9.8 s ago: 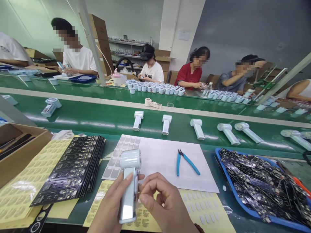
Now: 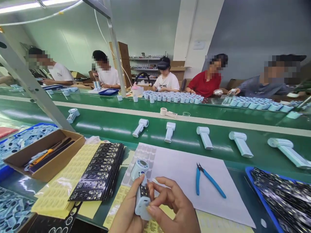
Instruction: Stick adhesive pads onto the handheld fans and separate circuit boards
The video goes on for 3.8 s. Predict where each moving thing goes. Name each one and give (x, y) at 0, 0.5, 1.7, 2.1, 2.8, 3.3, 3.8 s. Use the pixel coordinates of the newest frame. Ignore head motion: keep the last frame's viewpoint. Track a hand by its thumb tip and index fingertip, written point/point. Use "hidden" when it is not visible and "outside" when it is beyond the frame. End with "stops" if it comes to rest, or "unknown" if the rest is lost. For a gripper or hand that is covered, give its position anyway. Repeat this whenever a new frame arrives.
light blue handheld fan: (141, 189) (142, 189) (137, 189) (138, 200) (144, 193) (144, 184) (141, 166)
left hand: (146, 178)/(145, 180) (146, 176)/(147, 178) (146, 189)/(146, 191) (150, 204)/(149, 195) (146, 182)/(149, 179) (141, 169)/(146, 166) (146, 163)/(149, 159)
right hand: (146, 206)/(153, 183) (148, 207)/(152, 184) (167, 197)/(167, 188) (166, 221)/(163, 227) (155, 216)/(155, 218) (148, 205)/(148, 208) (160, 170)/(158, 170)

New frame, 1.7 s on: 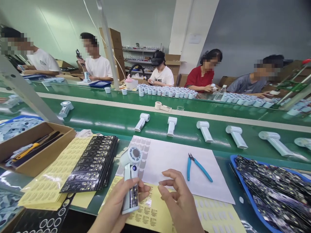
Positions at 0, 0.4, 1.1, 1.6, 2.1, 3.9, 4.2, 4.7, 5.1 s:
light blue handheld fan: (131, 178) (132, 188) (138, 181) (138, 173) (135, 156) (135, 121) stops
light blue handheld fan: (66, 109) (66, 109) (66, 109) (66, 109) (66, 109) (89, 96) (88, 84) (127, 154) (139, 176)
gray adhesive pad: hidden hidden hidden hidden hidden hidden (148, 141) (151, 163) (142, 205)
left hand: (140, 177)/(140, 179) (143, 191)/(143, 183) (140, 171)/(142, 169) (134, 160)/(140, 157) (140, 153)/(142, 150) (91, 98)/(94, 100) (99, 108)/(100, 99) (128, 152)/(136, 156) (143, 166)/(144, 167)
right hand: (159, 184)/(160, 176) (158, 205)/(156, 210) (149, 200)/(149, 202) (142, 191)/(142, 194) (154, 160)/(151, 159) (151, 140)/(154, 138) (150, 137)/(154, 133) (156, 153)/(162, 142) (145, 200)/(153, 176)

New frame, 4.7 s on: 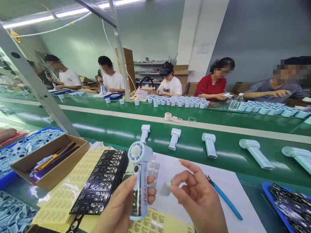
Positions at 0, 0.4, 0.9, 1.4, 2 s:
light blue handheld fan: (140, 178) (152, 205) (152, 211) (153, 213) (148, 226)
gray adhesive pad: (165, 190) outside outside outside hidden
left hand: (140, 174)/(149, 177) (156, 188)/(157, 190) (156, 188)/(153, 190) (155, 194)/(157, 193) (161, 222)/(158, 218)
right hand: (171, 180)/(177, 162) outside/(168, 205) outside/(166, 201) (162, 232)/(178, 191) outside

